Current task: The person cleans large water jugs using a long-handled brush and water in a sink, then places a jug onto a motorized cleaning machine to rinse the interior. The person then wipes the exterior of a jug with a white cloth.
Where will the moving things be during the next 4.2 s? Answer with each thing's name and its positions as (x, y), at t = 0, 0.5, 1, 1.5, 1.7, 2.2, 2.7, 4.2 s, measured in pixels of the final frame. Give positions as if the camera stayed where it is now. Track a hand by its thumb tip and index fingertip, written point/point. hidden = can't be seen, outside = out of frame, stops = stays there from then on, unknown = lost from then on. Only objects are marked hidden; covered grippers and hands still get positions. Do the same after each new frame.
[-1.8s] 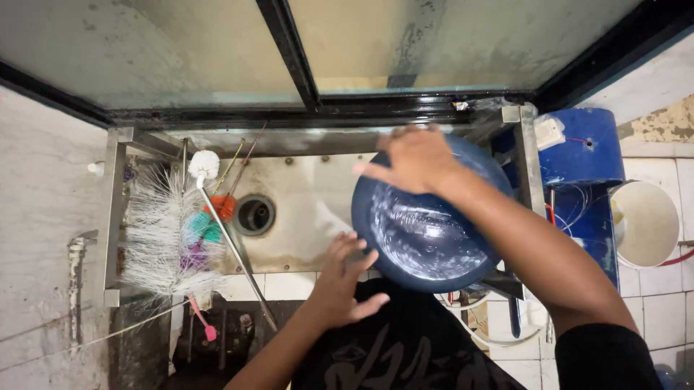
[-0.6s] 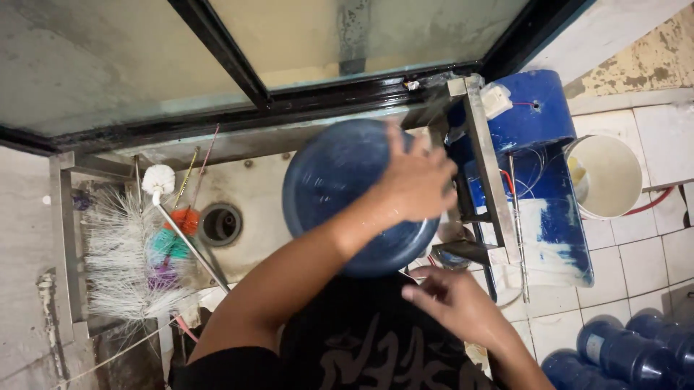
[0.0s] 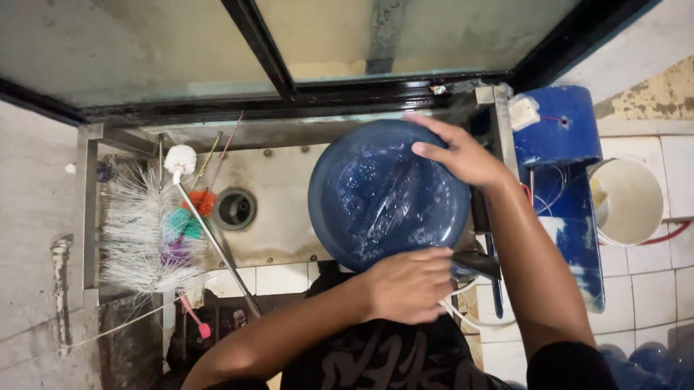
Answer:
large blue water jug: (388, 197) (380, 208) (393, 213) (392, 212) (392, 221) (379, 217) (391, 190) (375, 207)
left hand: (441, 315)/(438, 292) (411, 149)/(372, 101) (467, 298)/(464, 270) (439, 285)/(461, 240) (420, 212)/(419, 151) (433, 184)/(400, 148) (324, 198)/(315, 202) (356, 141)/(366, 132)
right hand: (416, 148)/(410, 108) (422, 267)/(470, 234) (470, 162)/(481, 125) (429, 189)/(442, 142) (437, 232)/(473, 193) (423, 272)/(461, 222) (409, 235)/(463, 181) (376, 286)/(376, 228)

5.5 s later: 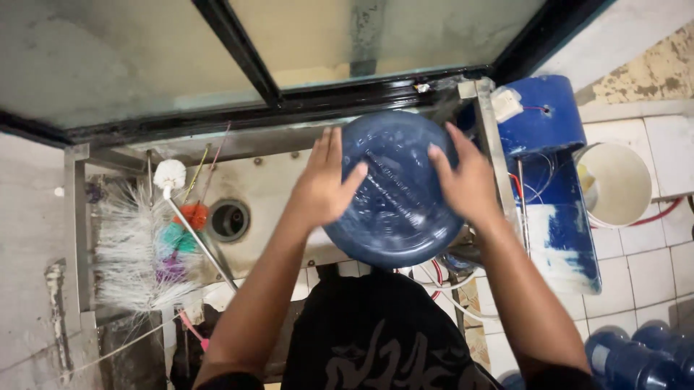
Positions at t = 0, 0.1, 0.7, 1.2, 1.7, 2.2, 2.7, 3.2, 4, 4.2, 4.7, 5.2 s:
large blue water jug: (393, 190) (385, 189) (382, 167) (399, 188) (375, 184) (371, 194) (381, 187) (384, 186) (384, 189) (381, 191) (377, 195) (376, 193)
white water hose: (455, 285) (455, 285) (455, 285) (455, 285) (455, 285) (455, 285) (455, 285) (455, 285) (455, 285) (455, 285) (459, 280) (446, 161)
red valve lever: (517, 185) (517, 185) (517, 185) (517, 185) (506, 170) (501, 158) (514, 162) stops
left hand: (367, 167)/(335, 124) (383, 145)/(348, 108) (442, 122)/(425, 94) (474, 180)/(464, 143) (427, 315)/(395, 302) (277, 227)/(279, 198) (275, 192)/(305, 167) (280, 188)/(310, 163) (288, 194)/(316, 166) (294, 189)/(314, 168) (410, 236)/(391, 192) (403, 227)/(387, 190)
right hand: (426, 151)/(448, 123) (427, 191)/(463, 153) (420, 234)/(456, 188) (486, 216)/(491, 202) (510, 168)/(509, 178) (513, 142)/(510, 142) (496, 187)/(452, 168) (497, 187)/(456, 168) (491, 191)/(454, 173) (480, 182)/(442, 172) (402, 134)/(402, 135) (450, 180)/(446, 177)

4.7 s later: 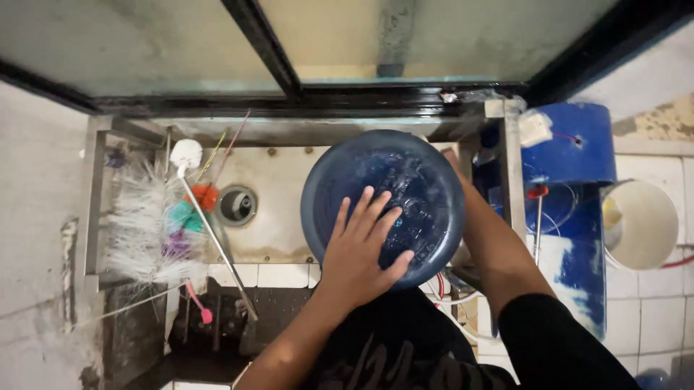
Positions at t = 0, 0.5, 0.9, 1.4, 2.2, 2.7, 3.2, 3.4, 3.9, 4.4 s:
large blue water jug: (383, 209) (382, 207) (380, 200) (380, 200) (409, 195) (393, 196) (392, 192) (409, 202) (411, 199) (397, 185)
white water hose: (458, 300) (463, 178) (511, 242) (474, 252) (428, 242) (451, 224) (424, 233) (411, 225) (387, 229) (399, 230)
left hand: (409, 255)/(397, 207) (404, 245)/(394, 205) (445, 313)/(443, 258) (458, 326)/(460, 314) (392, 265)/(436, 218) (398, 260)/(411, 227) (352, 246)/(361, 195) (384, 255)/(392, 227) (362, 235)/(375, 194) (337, 224)/(362, 191)
right hand: (422, 145)/(422, 146) (463, 200)/(460, 196) (513, 320)/(501, 312) (476, 291)/(492, 252) (427, 295)/(428, 256) (450, 275)/(456, 240) (425, 291)/(430, 254) (410, 285)/(415, 248) (390, 290)/(386, 256) (395, 289)/(403, 250)

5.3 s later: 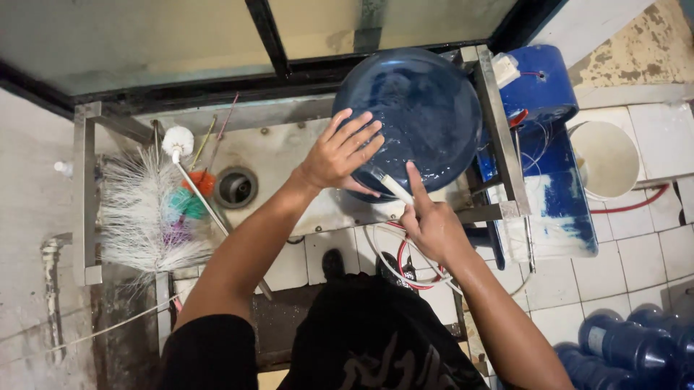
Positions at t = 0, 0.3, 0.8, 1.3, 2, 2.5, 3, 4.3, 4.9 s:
large blue water jug: (407, 122) (407, 124) (405, 118) (381, 121) (365, 131) (383, 112) (382, 114) (378, 111) (407, 109)
white water hose: (399, 192) (426, 184) (411, 184) (429, 180) (482, 190) (457, 196) (422, 197) (464, 188) (484, 186)
left hand: (378, 191)/(380, 137) (371, 166)/(377, 120) (425, 82)/(395, 36) (483, 134)/(454, 105) (420, 187)/(446, 147) (392, 190)/(413, 140) (373, 174)/(400, 132) (364, 194)/(392, 149) (408, 168)/(452, 127)
right hand: (408, 210)/(414, 160) (434, 204)/(440, 161) (417, 205)/(432, 159) (436, 204)/(437, 164) (488, 210)/(488, 179) (464, 215)/(463, 177) (432, 219)/(429, 187) (472, 206)/(466, 173) (496, 204)/(484, 171)

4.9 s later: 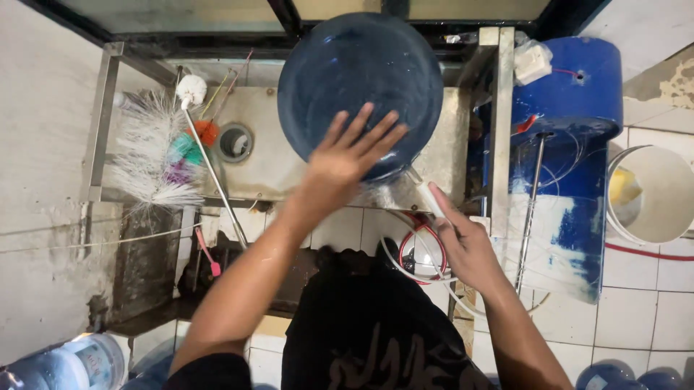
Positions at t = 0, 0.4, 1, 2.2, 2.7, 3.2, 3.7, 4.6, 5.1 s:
large blue water jug: (360, 96) (356, 101) (379, 96) (354, 100) (364, 98) (352, 100) (346, 100) (385, 114) (388, 122)
white water hose: (429, 199) (444, 186) (434, 195) (438, 196) (443, 197) (430, 194) (409, 196) (375, 233) (387, 228)
left hand: (356, 161)/(400, 126) (404, 171)/(394, 110) (387, 165)/(407, 108) (331, 171)/(376, 114) (396, 154)/(418, 114) (356, 187)/(293, 144) (295, 178)/(300, 155) (356, 162)/(366, 157) (341, 142)/(353, 139)
right hand: (439, 221)/(432, 182) (451, 207)/(450, 172) (438, 217)/(438, 181) (443, 221)/(443, 184) (450, 217)/(448, 183) (437, 212)/(435, 179) (416, 213)/(413, 183) (386, 223)/(390, 207) (388, 222)/(391, 205)

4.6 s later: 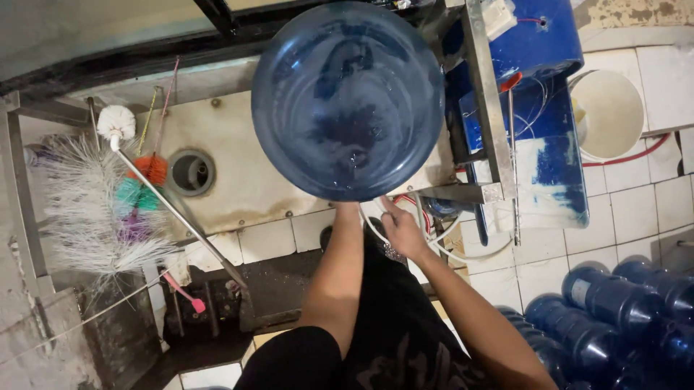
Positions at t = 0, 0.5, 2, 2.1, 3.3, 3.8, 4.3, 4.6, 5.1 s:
large blue water jug: (348, 102) (353, 110) (356, 117) (361, 118) (339, 115) (339, 115) (339, 115) (345, 113) (430, 153)
white water hose: (374, 225) (383, 218) (436, 204) (474, 176) (459, 164) (453, 159) (423, 190) stops
left hand: (333, 160)/(341, 151) (313, 143)/(323, 136) (293, 168)/(264, 139) (335, 162)/(275, 136) (445, 138)/(449, 142) (340, 236)/(341, 218) (260, 264)/(268, 254) (255, 209)/(249, 179) (331, 164)/(315, 85)
right hand: (387, 216)/(385, 197) (390, 214)/(387, 196) (444, 220)/(435, 188) (476, 205)/(466, 168) (450, 208)/(457, 181) (424, 75)/(427, 77) (394, 60)/(399, 65) (457, 47)/(419, 44) (528, 210)/(532, 149)

